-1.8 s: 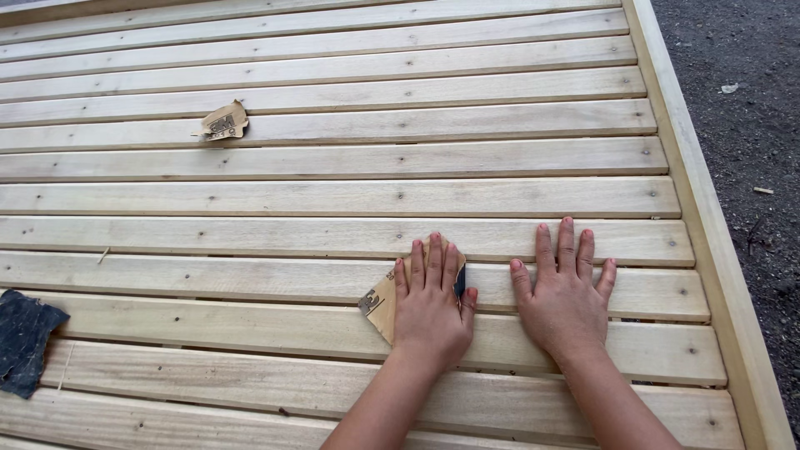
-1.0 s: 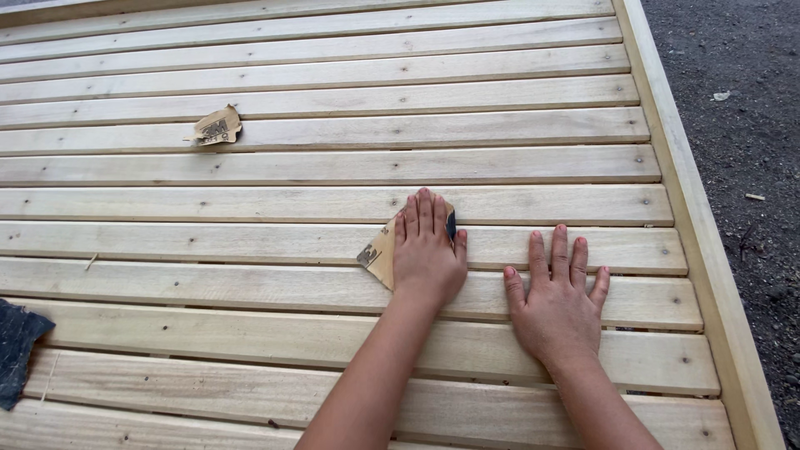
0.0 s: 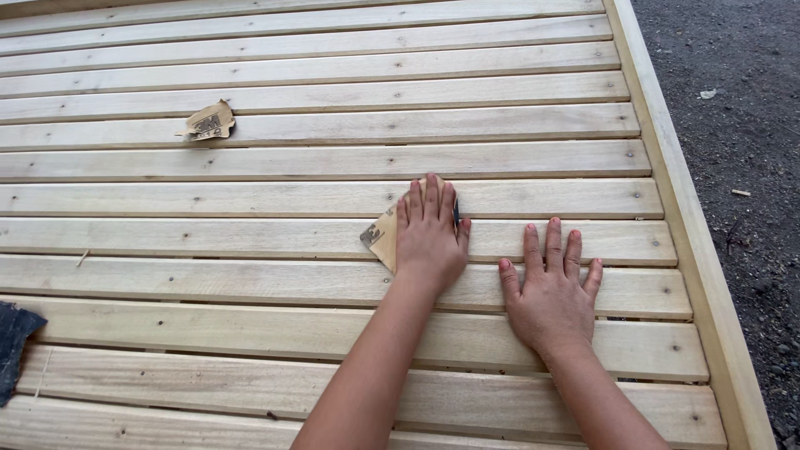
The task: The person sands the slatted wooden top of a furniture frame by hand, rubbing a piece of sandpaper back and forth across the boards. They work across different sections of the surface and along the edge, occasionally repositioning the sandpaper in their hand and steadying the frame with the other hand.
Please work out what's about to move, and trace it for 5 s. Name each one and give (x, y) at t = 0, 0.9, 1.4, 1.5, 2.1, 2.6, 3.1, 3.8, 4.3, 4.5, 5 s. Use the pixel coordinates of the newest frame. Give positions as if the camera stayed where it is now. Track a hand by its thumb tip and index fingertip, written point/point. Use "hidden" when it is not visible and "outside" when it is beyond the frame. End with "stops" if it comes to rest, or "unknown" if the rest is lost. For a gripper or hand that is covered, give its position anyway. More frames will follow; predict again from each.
folded tan sandpaper sheet: (406, 229) (401, 302) (422, 253) (428, 310) (468, 254) (484, 185) (483, 218) (502, 201) (421, 292) (402, 202) (383, 321)
left hand: (466, 218)/(445, 180) (472, 304)/(456, 253) (488, 257)/(472, 216) (500, 312)/(486, 262) (539, 258)/(524, 213) (549, 179)/(532, 144) (549, 222)/(535, 184) (568, 205)/(555, 167) (487, 298)/(474, 255) (457, 194)/(442, 161) (446, 315)/(430, 269)
right hand: (502, 263)/(530, 225) (502, 261)/(530, 222) (511, 269)/(534, 227) (535, 274)/(558, 232) (556, 258)/(579, 222) (555, 257)/(577, 222) (557, 259)/(583, 227) (580, 254)/(599, 225) (536, 270)/(555, 231) (536, 266)/(556, 225) (499, 296)/(526, 249)

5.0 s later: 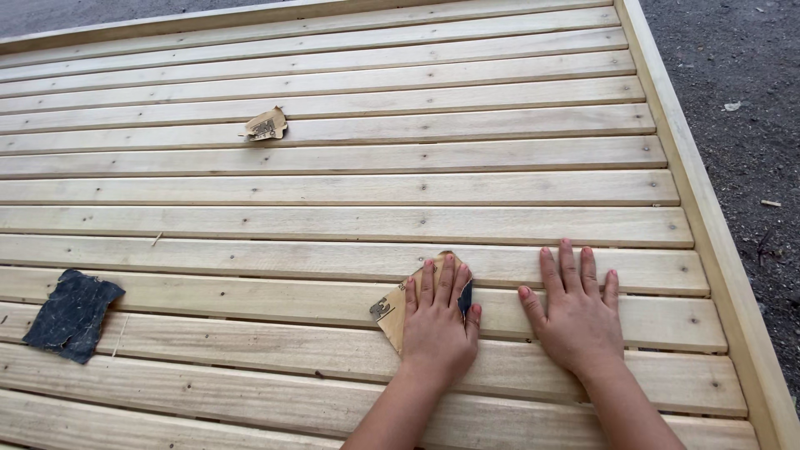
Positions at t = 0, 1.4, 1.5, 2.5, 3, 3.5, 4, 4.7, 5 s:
folded tan sandpaper sheet: (416, 304) (436, 350) (435, 334) (431, 249) (421, 319) (423, 377) (429, 308) (428, 317) (422, 361)
left hand: (475, 300)/(460, 256) (502, 362)/(491, 311) (503, 344)/(490, 294) (491, 239)/(471, 205) (484, 310)/(463, 266) (491, 382)/(470, 329) (490, 305)/(469, 262) (496, 313)/(477, 265) (490, 365)/(474, 314)
right hand: (525, 285)/(550, 242) (537, 272)/(561, 236) (538, 270)/(561, 236) (519, 331)/(545, 287) (514, 332)/(541, 288) (510, 330)/(537, 286) (506, 329)/(535, 285) stops

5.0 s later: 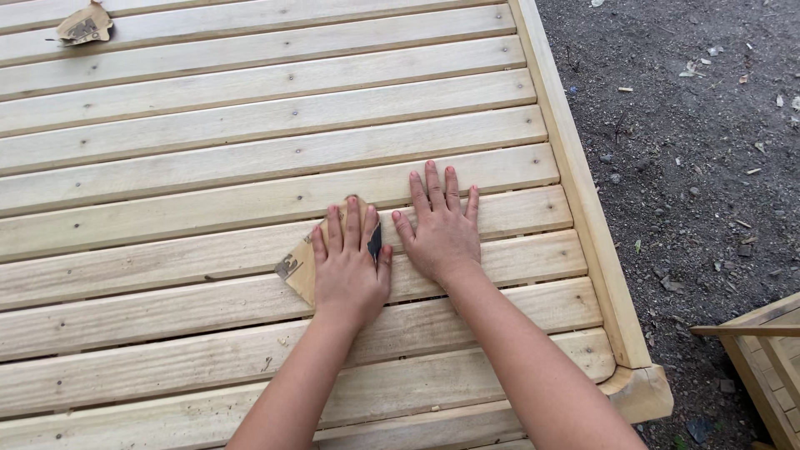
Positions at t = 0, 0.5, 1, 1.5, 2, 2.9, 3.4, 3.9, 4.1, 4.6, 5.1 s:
folded tan sandpaper sheet: (325, 256) (333, 249) (318, 172) (325, 244) (337, 262) (333, 278) (332, 211) (311, 179) (318, 173) (314, 192) (325, 277)
left hand: (387, 246)/(368, 205) (394, 240)/(376, 197) (378, 155)/(356, 118) (387, 235)/(369, 195) (400, 255)/(380, 210) (395, 268)/(374, 223) (391, 200)/(369, 162) (367, 156)/(338, 121) (375, 151)/(343, 117) (372, 171)/(342, 136) (389, 258)/(356, 215)

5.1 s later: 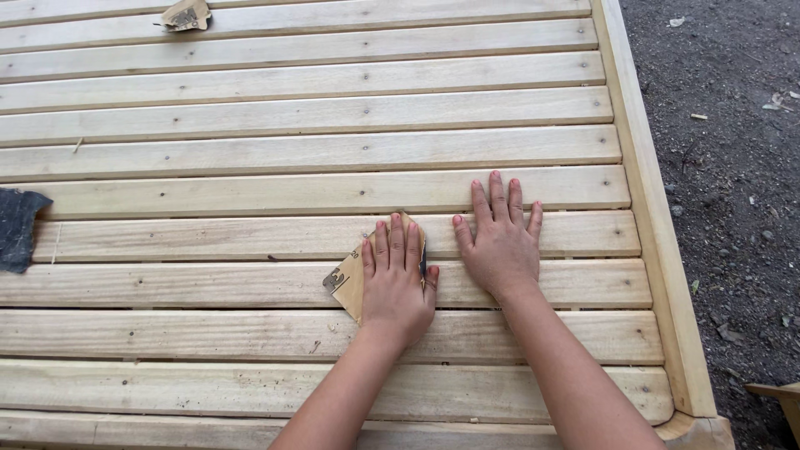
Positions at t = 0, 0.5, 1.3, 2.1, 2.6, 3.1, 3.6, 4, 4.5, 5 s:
folded tan sandpaper sheet: (372, 271) (374, 169) (394, 202) (423, 224) (426, 175) (428, 241) (438, 267) (432, 159) (420, 232) (422, 279)
left hand: (437, 262)/(410, 215) (434, 151)/(405, 116) (458, 191)/(437, 150) (486, 221)/(466, 180) (485, 160)/(462, 124) (489, 235)/(469, 193) (500, 259)/(481, 216) (488, 141)/(464, 107) (481, 217)/(452, 178) (484, 273)/(458, 226)
right hand: (455, 216)/(476, 179) (456, 220)/(477, 184) (461, 222)/(476, 187) (524, 240)/(541, 198) (578, 233)/(599, 191) (578, 232)/(599, 187) (577, 229)/(602, 186) (580, 228)/(607, 187) (577, 230)/(602, 188) (580, 227)/(609, 180)

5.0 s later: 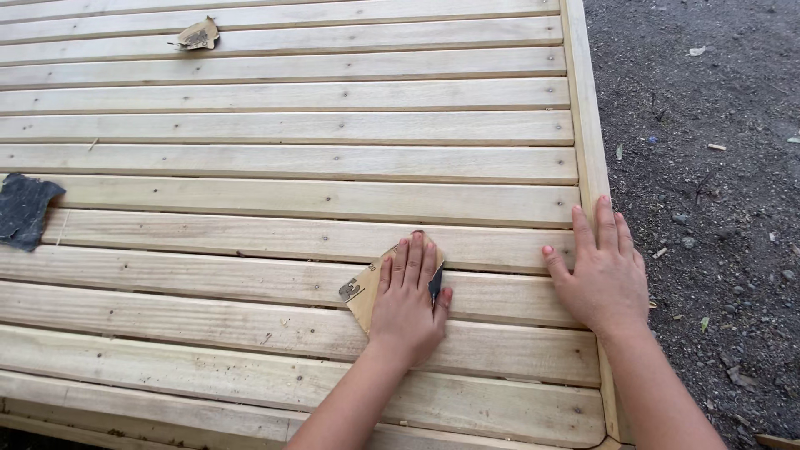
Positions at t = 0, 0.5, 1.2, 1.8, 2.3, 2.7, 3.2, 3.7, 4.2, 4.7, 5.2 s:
folded tan sandpaper sheet: (388, 286) (395, 189) (450, 192) (475, 182) (494, 273) (505, 223) (503, 181) (500, 252) (482, 292) (497, 192) (487, 226)
left hand: (448, 285)/(426, 238) (450, 176)/(429, 143) (512, 182)/(488, 146) (538, 174)/(515, 137) (555, 286)/(546, 236) (565, 225)/(555, 180) (562, 185)/(553, 143) (563, 259)/(555, 213) (544, 305)/(535, 253) (564, 193)/(549, 151) (550, 228)/(540, 183)
right hand: (544, 246)/(578, 202) (535, 228)/(570, 187) (548, 220)/(582, 184) (552, 215)/(578, 184) (575, 233)/(581, 200) (576, 229)/(582, 197) (579, 233)/(583, 202) (575, 229)/(583, 197) (578, 227)/(587, 195) (572, 224)/(586, 191) (568, 225)/(583, 191)

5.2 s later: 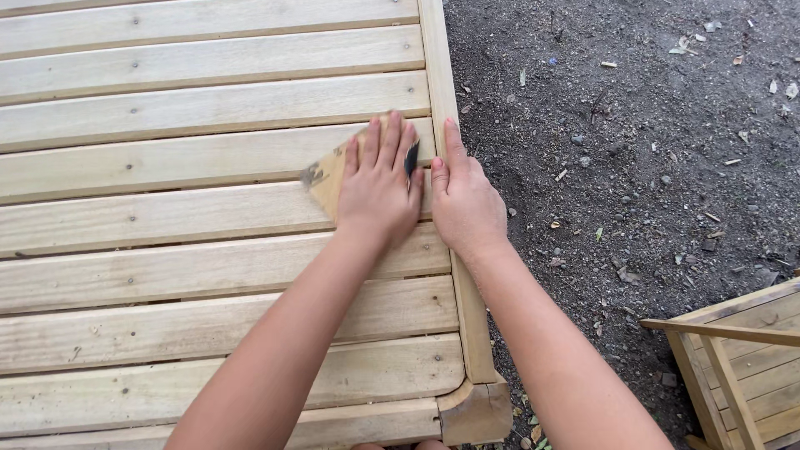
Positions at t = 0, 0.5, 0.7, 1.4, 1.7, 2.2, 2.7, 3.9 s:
folded tan sandpaper sheet: (355, 174) (376, 244) (373, 165) (370, 128) (378, 218) (373, 127) (382, 227) (349, 224)
left hand: (421, 167)/(407, 118) (443, 255)/(439, 197) (439, 161)/(425, 113) (437, 131)/(422, 79) (441, 230)/(426, 167) (436, 120)/(422, 74) (440, 238)/(431, 180) (414, 227)/(398, 172)
right hand: (437, 161)/(452, 122) (442, 154)/(452, 116) (440, 146)/(451, 109) (442, 137)/(453, 97) (444, 129)/(452, 91) (449, 127)/(455, 94) (445, 129)/(454, 98) (444, 144)/(455, 109)

